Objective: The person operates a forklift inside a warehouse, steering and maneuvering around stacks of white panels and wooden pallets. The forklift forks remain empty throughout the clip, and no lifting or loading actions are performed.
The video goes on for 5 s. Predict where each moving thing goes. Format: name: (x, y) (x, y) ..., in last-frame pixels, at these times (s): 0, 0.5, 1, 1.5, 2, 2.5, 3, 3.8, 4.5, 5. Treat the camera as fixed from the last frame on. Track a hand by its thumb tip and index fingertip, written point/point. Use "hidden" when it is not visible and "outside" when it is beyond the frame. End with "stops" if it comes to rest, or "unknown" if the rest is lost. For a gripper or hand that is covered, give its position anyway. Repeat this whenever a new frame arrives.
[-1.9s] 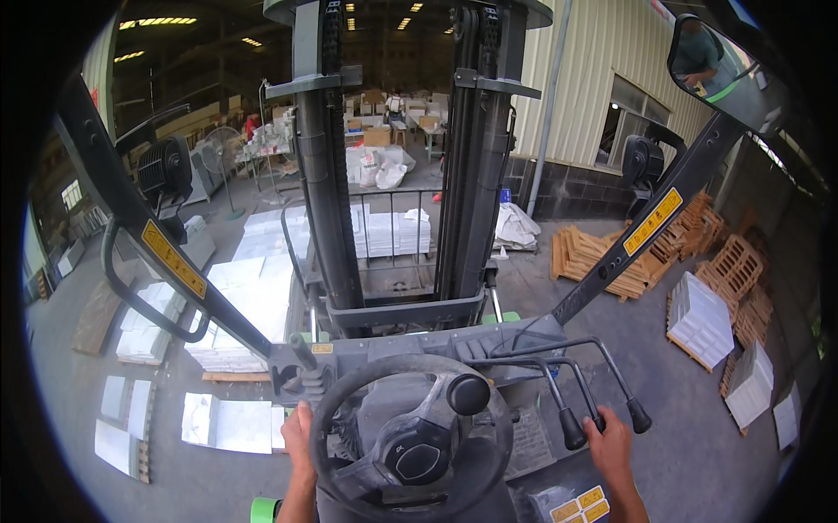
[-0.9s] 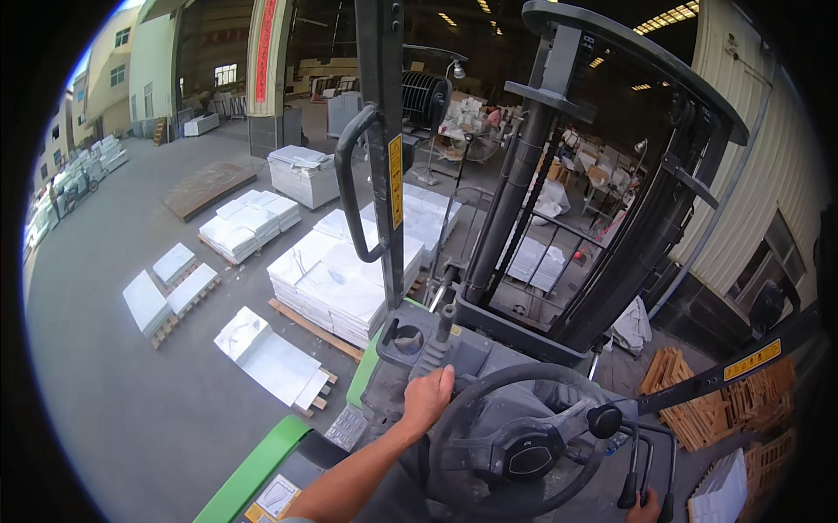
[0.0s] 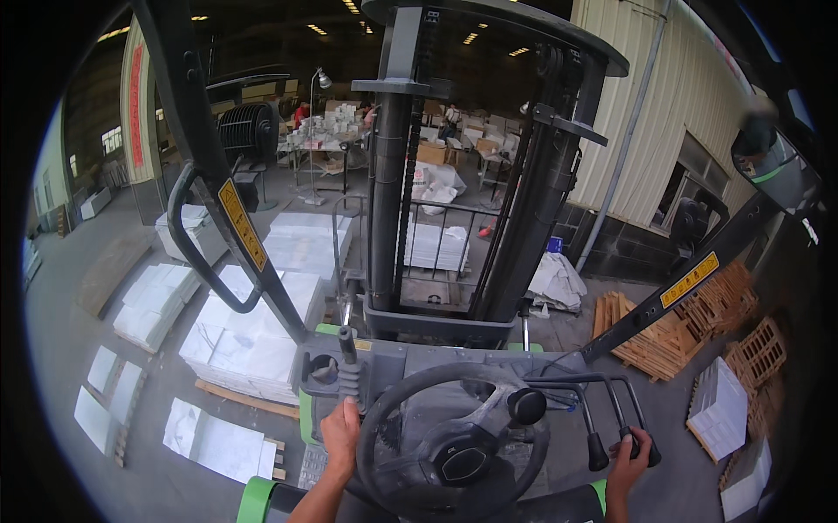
black hydraulic control lever: (621, 421) (631, 398) (624, 365) (620, 366) (625, 385) (625, 396) (624, 402) (603, 422) stops
left hand: (349, 399)/(356, 411) (345, 398)/(353, 414) (344, 374)/(353, 395) (343, 377)/(351, 398) (352, 385)/(360, 400) (366, 384)/(372, 397) (366, 383)/(371, 396) (348, 376)/(356, 391) stops
right hand: (628, 438)/(631, 429) (640, 403)/(639, 400) (634, 368)/(633, 364) (631, 375)/(630, 371) (636, 393)/(636, 389) (634, 410)/(638, 410) (630, 420)/(637, 416) (608, 440)/(611, 434) (606, 443)/(606, 439) (607, 446)/(606, 442)

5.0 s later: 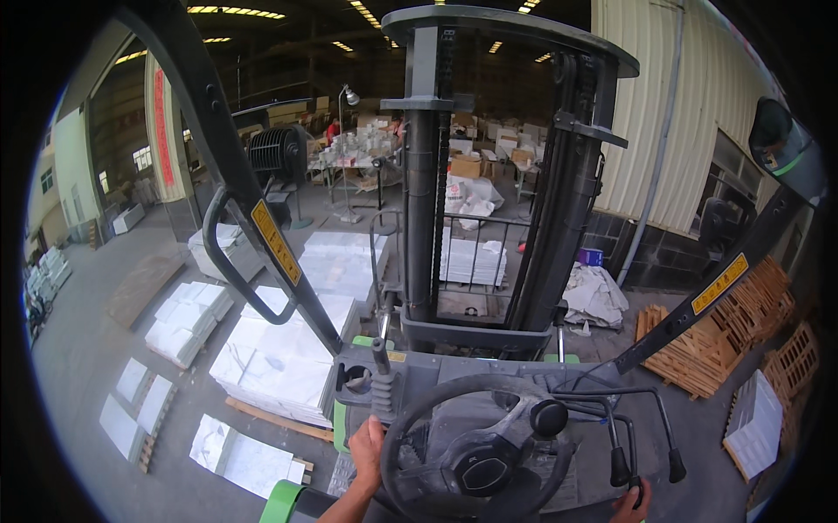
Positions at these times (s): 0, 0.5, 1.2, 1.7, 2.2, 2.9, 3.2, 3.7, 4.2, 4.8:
black hydraulic control lever: (634, 465) (630, 464) (629, 465) (630, 458) (646, 480) (650, 507) (651, 508) (654, 510) (655, 516) (653, 519)
left hand: (373, 418)/(382, 429) (367, 421)/(378, 434) (367, 419)/(378, 434) (368, 411)/(379, 426) (355, 458)/(367, 467) (349, 486)/(362, 493) (349, 491)/(362, 499) (347, 504)/(361, 512) (338, 507)/(354, 517) (343, 482)/(355, 494)
right hand: (634, 487)/(635, 482) (632, 486)/(631, 482) (630, 488)/(631, 483) (630, 481)/(631, 477) (649, 501)/(654, 490) outside/(657, 516) outside/(659, 517) outside/(669, 518) outside/(666, 522) outside

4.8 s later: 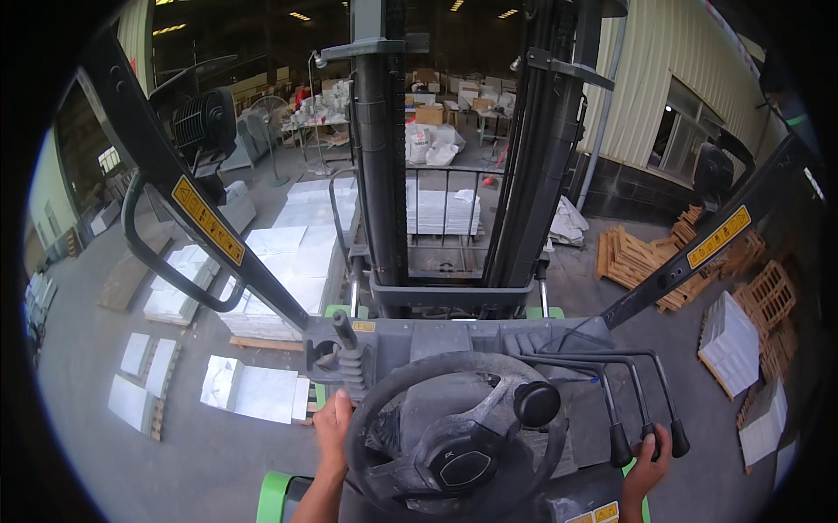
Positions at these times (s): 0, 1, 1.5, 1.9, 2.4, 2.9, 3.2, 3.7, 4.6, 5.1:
black hydraulic control lever: (646, 418) (648, 403) (638, 407) (634, 417) (635, 416) (638, 412) (642, 415) (651, 415) (682, 407) (681, 407)
left hand: (340, 392)/(352, 408) (369, 388)/(376, 402) (344, 393)/(352, 409) (324, 405)/(335, 416) (326, 390)/(337, 410) (340, 391)/(351, 407) (352, 394)/(360, 407) (365, 399)/(373, 414) (406, 416)/(403, 439) (390, 412)/(392, 432)
right hand: (653, 437)/(658, 425) (654, 417)/(658, 409) (643, 428)/(648, 419) (636, 437)/(638, 430) (637, 441)/(643, 432) (641, 433)/(646, 425) (646, 431)/(651, 423) (657, 432)/(662, 423) (690, 434)/(694, 431) (685, 423)/(686, 426)

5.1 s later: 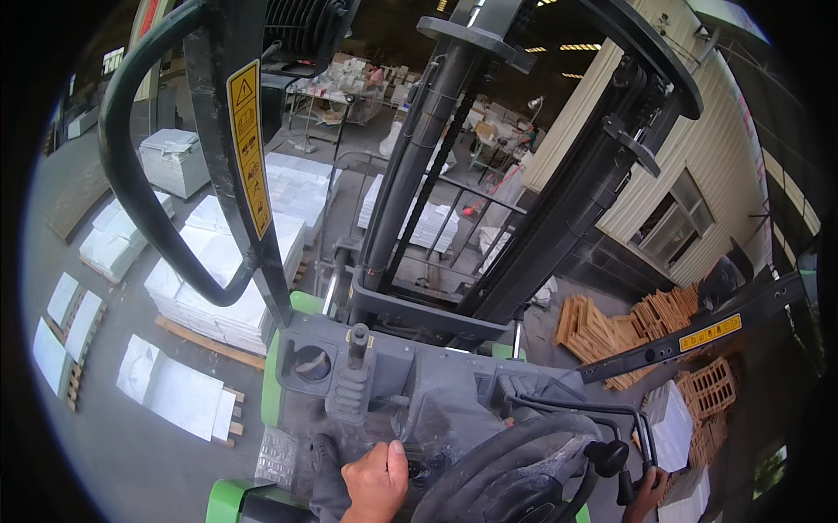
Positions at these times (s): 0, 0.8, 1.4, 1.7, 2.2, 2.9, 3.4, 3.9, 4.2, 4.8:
black steering wheel with knob: (511, 486) (511, 486) (511, 486) (511, 486) (511, 486) (511, 486) (511, 486) (516, 511) (511, 521) outside
black hydraulic control lever: (648, 458) (601, 443) (597, 434) (605, 436) (613, 421) (608, 411) (594, 449) (601, 507) stops
green and black forklift: (439, 369) (439, 369) (439, 369) (439, 369) (439, 369) (439, 369) (439, 369) (433, 369) (423, 376) (429, 432)
left hand: (395, 443)/(391, 464) (330, 407)/(333, 422) (314, 415)/(320, 432) (314, 421)/(319, 447) (317, 425)/(325, 439) (316, 432)/(323, 447) (317, 443)/(327, 453) (360, 446)/(368, 454) (362, 461)/(368, 469) outside
right hand: (649, 472)/(648, 475) (635, 453)/(634, 455) (640, 445)/(640, 445) (646, 442)/(645, 443) (654, 424)/(654, 425) (651, 419)/(652, 419) (626, 469)/(626, 468) (582, 444)/(600, 413) (582, 448)/(600, 427) outside

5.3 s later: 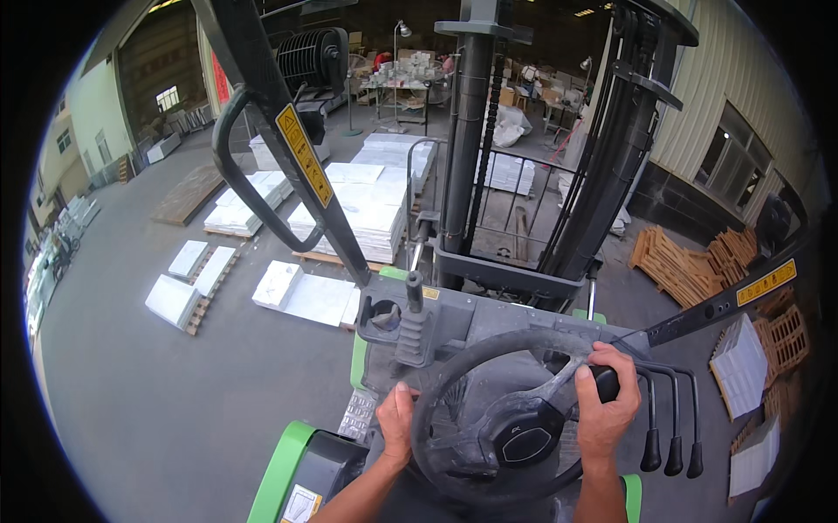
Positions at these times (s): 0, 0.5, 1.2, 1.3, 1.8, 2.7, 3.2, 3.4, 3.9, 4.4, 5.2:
black steering wheel with knob: (511, 421) (474, 458) (431, 509) (428, 489) (468, 475) outside (456, 473) (467, 467) (471, 461) (474, 464) (526, 439)
green and black forklift: (498, 322) (471, 340) (429, 385) (424, 372) (478, 354) (438, 382) (469, 359) (479, 354) (476, 354) (481, 355) (537, 337)
left hand: (400, 385)/(415, 395) (379, 402)/(394, 409) (341, 455)/(345, 454) (328, 443)/(340, 447) (364, 425)/(380, 433) (357, 454)/(366, 456) (358, 421)/(373, 430) (362, 417)/(376, 426) (362, 417)/(377, 425) (375, 424)/(379, 430) (410, 386)/(405, 399)
right hand: (583, 372)/(598, 360) (438, 395)/(447, 386) outside outside (525, 429)/(531, 429) (447, 484)/(451, 481) (544, 487)/(553, 485) outside/(524, 521) outside (344, 478)/(351, 468) (567, 388)/(583, 385)

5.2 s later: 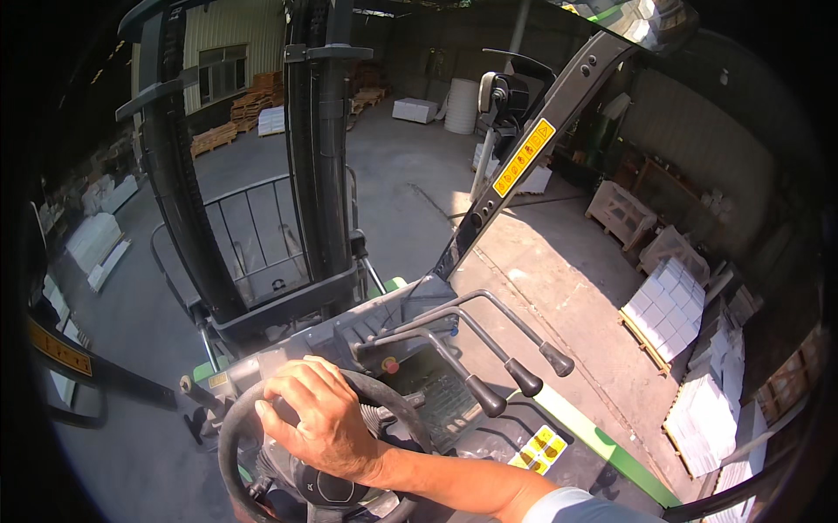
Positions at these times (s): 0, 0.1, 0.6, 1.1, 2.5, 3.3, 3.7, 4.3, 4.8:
black steering wheel with knob: (325, 455) (337, 455) (342, 462) (355, 480) (320, 493) (312, 509) (307, 505) (311, 512) (330, 500)
green and black forklift: (301, 350) (316, 349) (318, 357) (322, 368) (305, 369) (271, 398) (256, 404) (246, 423) (285, 399)
left hand: (229, 465)/(240, 477) (229, 456)/(240, 468) (229, 447)/(242, 458) (227, 453)/(241, 460) (327, 498)/(334, 495) outside/(353, 522) outside (216, 485)/(232, 494) (219, 482)/(235, 492)
right hand: (272, 407)/(282, 396) (289, 401)/(300, 389) (423, 471)/(433, 462) (417, 454)/(426, 448) (241, 419)/(249, 415) outside outside outside outside

